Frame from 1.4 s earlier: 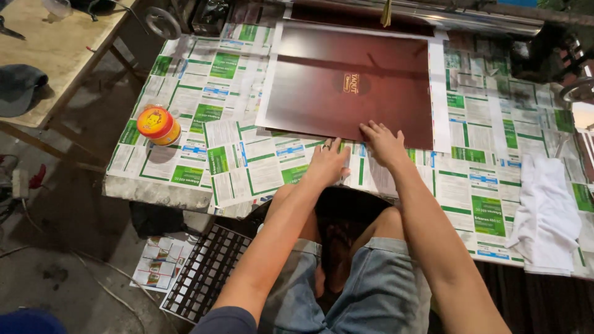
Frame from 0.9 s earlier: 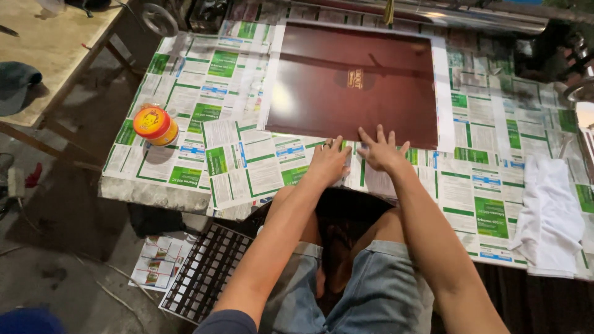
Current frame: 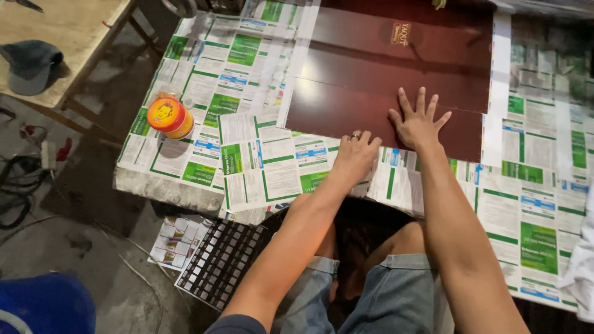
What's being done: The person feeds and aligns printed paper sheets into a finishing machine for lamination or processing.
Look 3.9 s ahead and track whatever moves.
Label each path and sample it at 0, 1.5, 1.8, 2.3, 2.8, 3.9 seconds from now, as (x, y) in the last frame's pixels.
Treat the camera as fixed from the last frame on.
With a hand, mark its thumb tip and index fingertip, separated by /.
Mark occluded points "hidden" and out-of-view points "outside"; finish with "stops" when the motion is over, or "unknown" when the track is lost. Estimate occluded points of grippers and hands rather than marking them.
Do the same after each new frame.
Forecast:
maroon printed sheet: (371, 122) (400, 81) (401, 71) (402, 49) (400, 33) (420, 1)
maroon printed sheet: hidden (336, 144) (336, 144) (336, 144) (336, 144) (396, 87)
left hand: (374, 162)/(375, 145) (378, 172)/(379, 156) (378, 168)/(379, 155) (377, 169)/(377, 155) (372, 175)/(374, 149) (377, 174)/(377, 161)
right hand: (389, 113)/(401, 90) (401, 155)/(406, 124) (394, 147)/(397, 124) (395, 128)/(402, 105) (392, 115)/(402, 91) (406, 147)/(402, 127)

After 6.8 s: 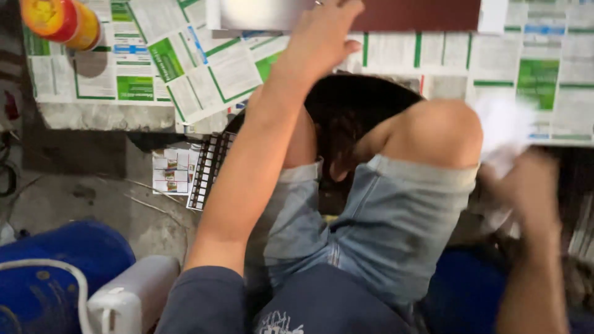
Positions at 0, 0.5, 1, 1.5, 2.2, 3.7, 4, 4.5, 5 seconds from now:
white cloth: (503, 135) (330, 136) (326, 134) (328, 132) (332, 128) stops
maroon printed sheet: (381, 13) (381, 13) (381, 13) (381, 13) (381, 13) outside outside outside outside
left hand: (359, 42)/(360, 4) (333, 39)/outside (328, 36)/outside (334, 29)/outside (354, 21)/outside (333, 28)/(326, 3) (333, 26)/outside (333, 19)/outside (333, 21)/outside
right hand: (490, 154)/(512, 142) (330, 192)/(339, 177) (361, 228)/(366, 217) (397, 238)/(399, 230) (445, 186)/(444, 187) outside outside outside outside

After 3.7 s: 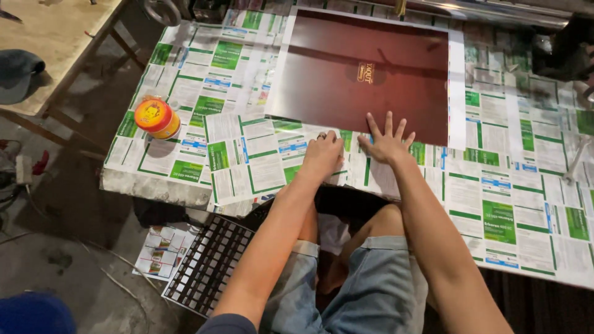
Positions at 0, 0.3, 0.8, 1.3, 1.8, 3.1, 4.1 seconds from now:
maroon printed sheet: (366, 74) (364, 71) (365, 67) (369, 55) (382, 64) hidden hidden
left hand: (341, 160)/(338, 146) (341, 159)/(339, 144) (341, 155)/(339, 129) (341, 156)/(341, 130) (335, 156)/(337, 131) (331, 162)/(335, 139) (362, 160)/(362, 138)
right hand: (359, 138)/(370, 114) (361, 112)/(372, 93) (356, 135)/(359, 107) (369, 111)/(368, 96) (393, 123)/(404, 109) outside outside

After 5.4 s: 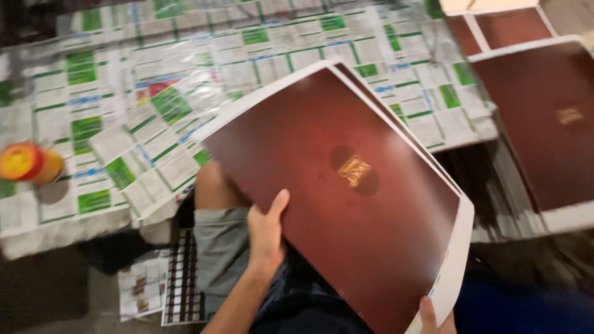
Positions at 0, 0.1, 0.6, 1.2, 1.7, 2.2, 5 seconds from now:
stack of maroon printed sheets: (351, 176) (321, 178) (260, 117) (249, 54) (236, 63) (245, 68) (266, 90)
left hand: (285, 195)/(282, 183) (255, 224)/(254, 210) (225, 176)/(235, 168) (233, 112)/(241, 115) (236, 140)/(237, 141) (241, 152)/(246, 145) (241, 146)/(250, 147)

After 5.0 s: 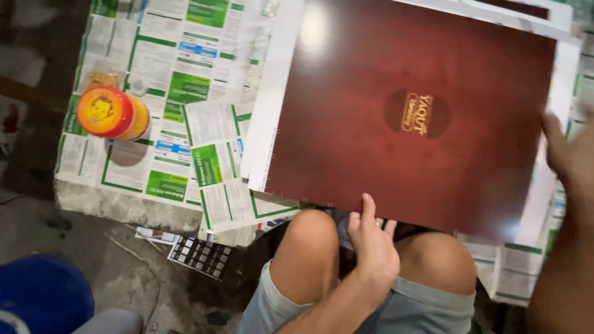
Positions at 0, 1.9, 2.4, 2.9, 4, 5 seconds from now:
stack of maroon printed sheets: (416, 113) (417, 125) (415, 114) (411, 123) (422, 137) (470, 153)
left hand: (364, 198)/(367, 193) (352, 206)/(361, 195) (364, 192)/(380, 206) (365, 194)/(369, 191) (366, 210)/(372, 202) (410, 189)/(421, 171)
right hand: (541, 129)/(572, 121) (514, 43)/(538, 16) unknown

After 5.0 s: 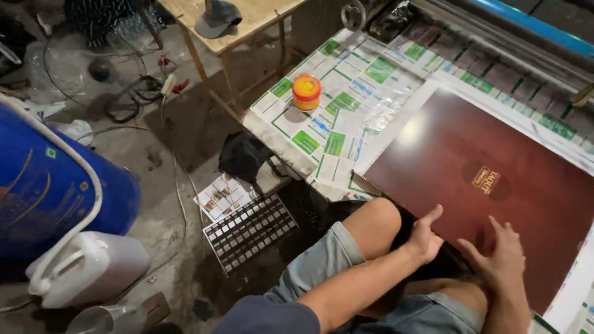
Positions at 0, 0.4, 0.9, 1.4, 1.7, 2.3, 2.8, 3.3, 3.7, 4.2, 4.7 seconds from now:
stack of maroon printed sheets: (483, 182) (471, 158) (484, 156) (502, 157) stops
maroon printed sheet: hidden hidden hidden (515, 151) (516, 139) (534, 87) (554, 74) (554, 74) hidden hidden hidden
maroon printed sheet: hidden hidden hidden hidden hidden (488, 150) (488, 150) (488, 150) (494, 146) (521, 130) (519, 103)
left hand: (438, 207)/(447, 202) (421, 192)/(429, 186) (428, 193)/(434, 193) (457, 237)/(453, 208) (422, 245)/(448, 207) (428, 245)/(448, 206) (428, 241)/(449, 203) (457, 233)/(467, 218) (462, 238)/(461, 234) (439, 238)/(458, 213) (437, 242)/(460, 212)
right hand: (460, 243)/(491, 216) (445, 230)/(469, 198) (460, 230)/(466, 201) (490, 217)/(488, 201) (454, 218)/(472, 196) (483, 159)/(506, 140) (450, 205)/(478, 173) (469, 231)/(471, 198) (477, 222)/(475, 201) (515, 195)/(512, 186) (473, 175)/(495, 151)

